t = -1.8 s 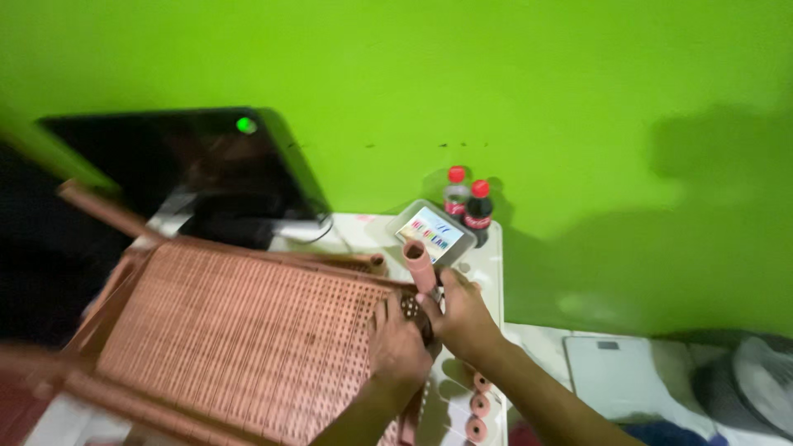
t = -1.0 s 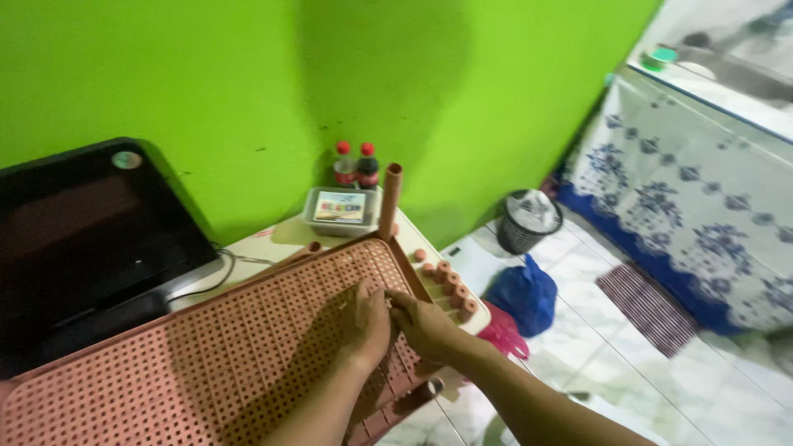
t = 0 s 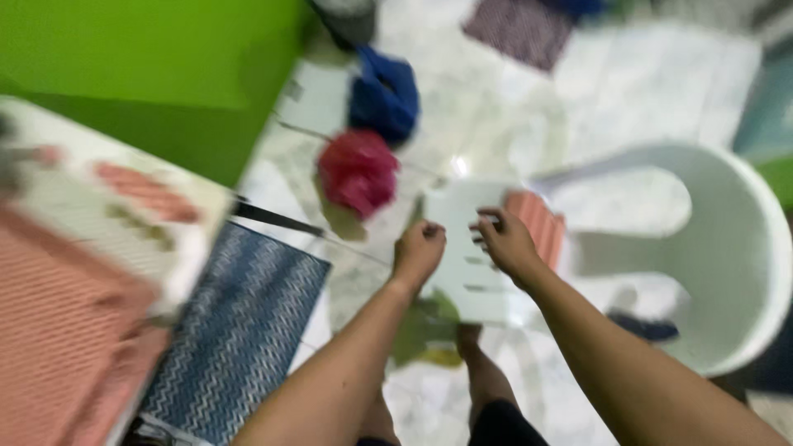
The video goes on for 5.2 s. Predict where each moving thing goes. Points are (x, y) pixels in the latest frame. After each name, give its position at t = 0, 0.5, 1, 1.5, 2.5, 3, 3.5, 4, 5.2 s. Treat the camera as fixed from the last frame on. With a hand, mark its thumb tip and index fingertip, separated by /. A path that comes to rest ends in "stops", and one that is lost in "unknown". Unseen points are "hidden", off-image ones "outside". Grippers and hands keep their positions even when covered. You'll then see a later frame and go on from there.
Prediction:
pink plastic tube: hidden (469, 219) (466, 228) (384, 201) (22, 378) outside (50, 279) (109, 293) (98, 306)
pink perforated plastic shelf: (50, 322) (50, 322) (50, 322) (50, 322) (50, 322) (50, 322) outside outside outside
left hand: (441, 235)/(441, 232) (469, 231)/(457, 228) (462, 243)/(455, 239) (396, 235)/(381, 221) outside outside (118, 342)/(109, 325) (141, 331)/(119, 324) (142, 331)/(107, 321)
right hand: (481, 220)/(477, 212) (477, 223)/(478, 219) (470, 230)/(477, 220) (375, 185)/(383, 150) (140, 284)/(124, 269) (133, 342)/(114, 312) (111, 347)/(90, 302) (141, 340)/(106, 321) (132, 341)/(105, 340)

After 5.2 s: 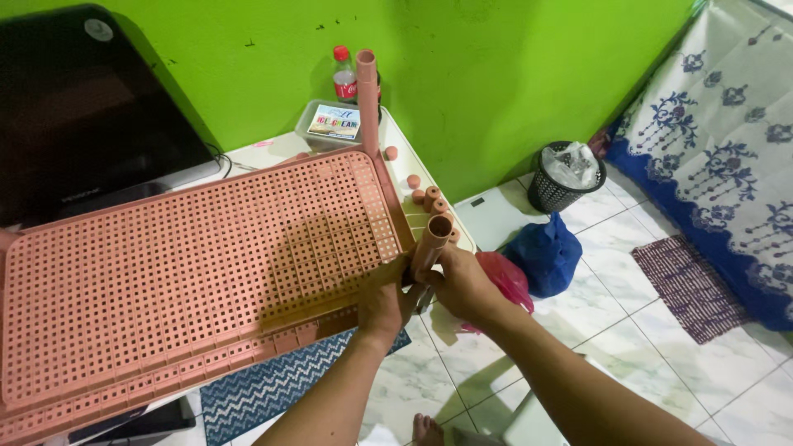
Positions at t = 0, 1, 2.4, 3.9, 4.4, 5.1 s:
left hand: (425, 277)/(418, 259) (425, 285)/(413, 275) stops
right hand: (420, 278)/(416, 267) (416, 271)/(415, 261) (408, 260)/(423, 227) (422, 274)/(416, 269) (410, 281)/(405, 255) (416, 259)/(421, 255)

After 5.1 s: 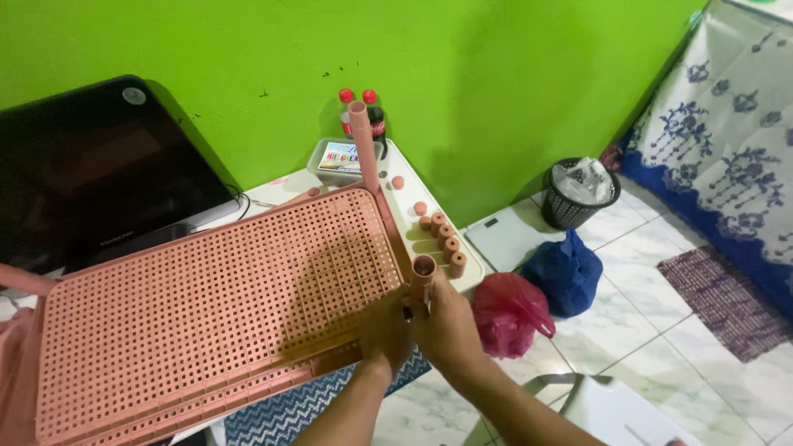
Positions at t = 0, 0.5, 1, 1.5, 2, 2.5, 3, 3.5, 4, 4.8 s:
left hand: (420, 300)/(415, 303) (422, 310)/(413, 295) (414, 300)/(415, 300) (425, 313)/(415, 291) (413, 304)/(413, 303) (424, 316)/(413, 289) (412, 308)/(411, 306) (421, 311)/(409, 298) (413, 305)/(415, 304) (421, 315)/(412, 298)
right hand: (412, 289)/(418, 284) (417, 305)/(410, 298) (410, 295)/(421, 283) (412, 308)/(406, 297) (398, 301)/(412, 286) (413, 309)/(409, 303) (404, 301)/(419, 282) (413, 317)/(408, 306) (408, 300)/(413, 282) (412, 303)/(408, 298)

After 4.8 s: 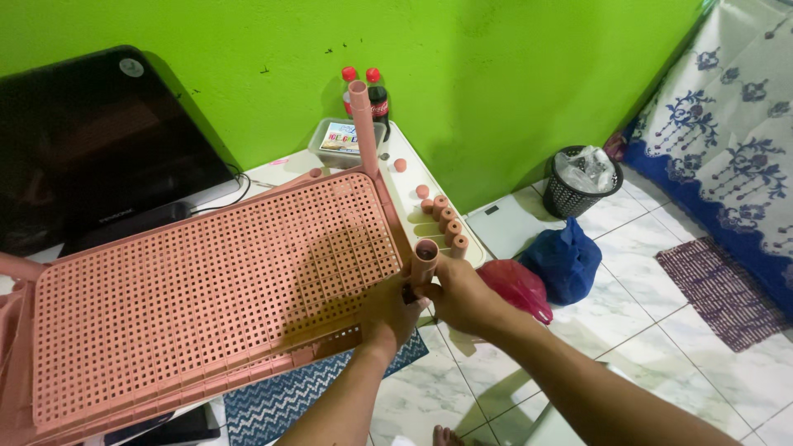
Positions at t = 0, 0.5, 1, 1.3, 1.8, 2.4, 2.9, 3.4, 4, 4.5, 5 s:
left hand: (428, 300)/(419, 283) (424, 288)/(426, 289) (428, 298)/(420, 279) (418, 291)/(420, 283) (422, 293)/(417, 287) (417, 289)/(421, 288) (420, 291)/(417, 282) (419, 293)/(420, 282) (425, 298)/(419, 282) (419, 288)/(420, 285) (416, 286)/(422, 280)
right hand: (420, 287)/(415, 282) (412, 276)/(431, 263) (424, 292)/(423, 288) (419, 292)/(418, 270) (415, 298)/(414, 269) (412, 289)/(419, 267) (415, 298)/(408, 266) (418, 292)/(415, 274) (419, 293)/(415, 279) (416, 285)/(419, 276) (406, 285)/(433, 274)

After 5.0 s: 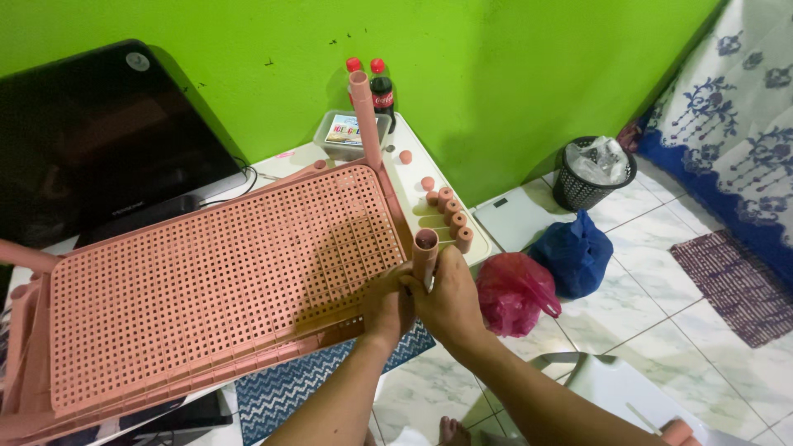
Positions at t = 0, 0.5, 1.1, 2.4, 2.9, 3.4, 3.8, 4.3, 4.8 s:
left hand: (418, 278)/(424, 271) (428, 289)/(422, 271) (421, 282)/(423, 275) (422, 277)/(418, 279) (433, 290)/(423, 277) (423, 284)/(422, 275) (420, 278)/(419, 280) (432, 285)/(423, 274) (423, 278)/(418, 278)
right hand: (408, 277)/(435, 265) (419, 284)/(413, 274) (421, 280)/(438, 271) (424, 279)/(420, 252) (421, 285)/(413, 275) (419, 279)/(417, 265) (406, 280)/(414, 253) (423, 288)/(418, 279) (417, 275)/(417, 263)

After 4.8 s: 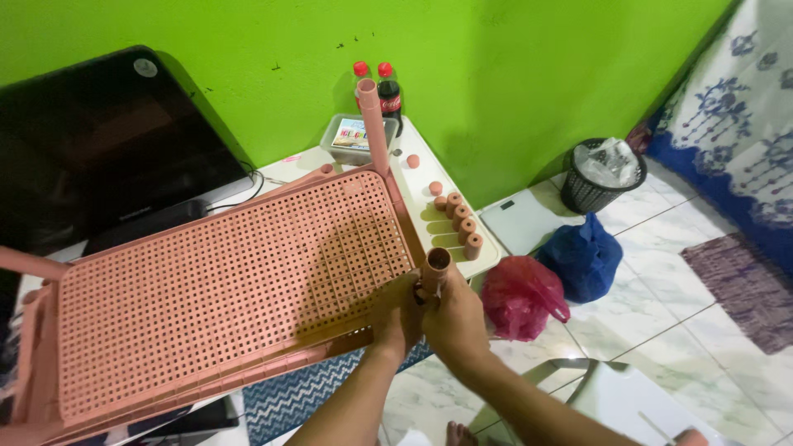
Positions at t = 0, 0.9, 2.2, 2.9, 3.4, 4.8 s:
left hand: (434, 287)/(428, 286) (438, 297)/(429, 283) (435, 296)/(430, 282) (439, 297)/(428, 285) (436, 305)/(428, 288) (427, 294)/(428, 291)
right hand: (429, 285)/(429, 272) (429, 299)/(426, 289) (428, 295)/(425, 279) (436, 294)/(418, 278) (433, 302)/(416, 285) (420, 297)/(427, 282)

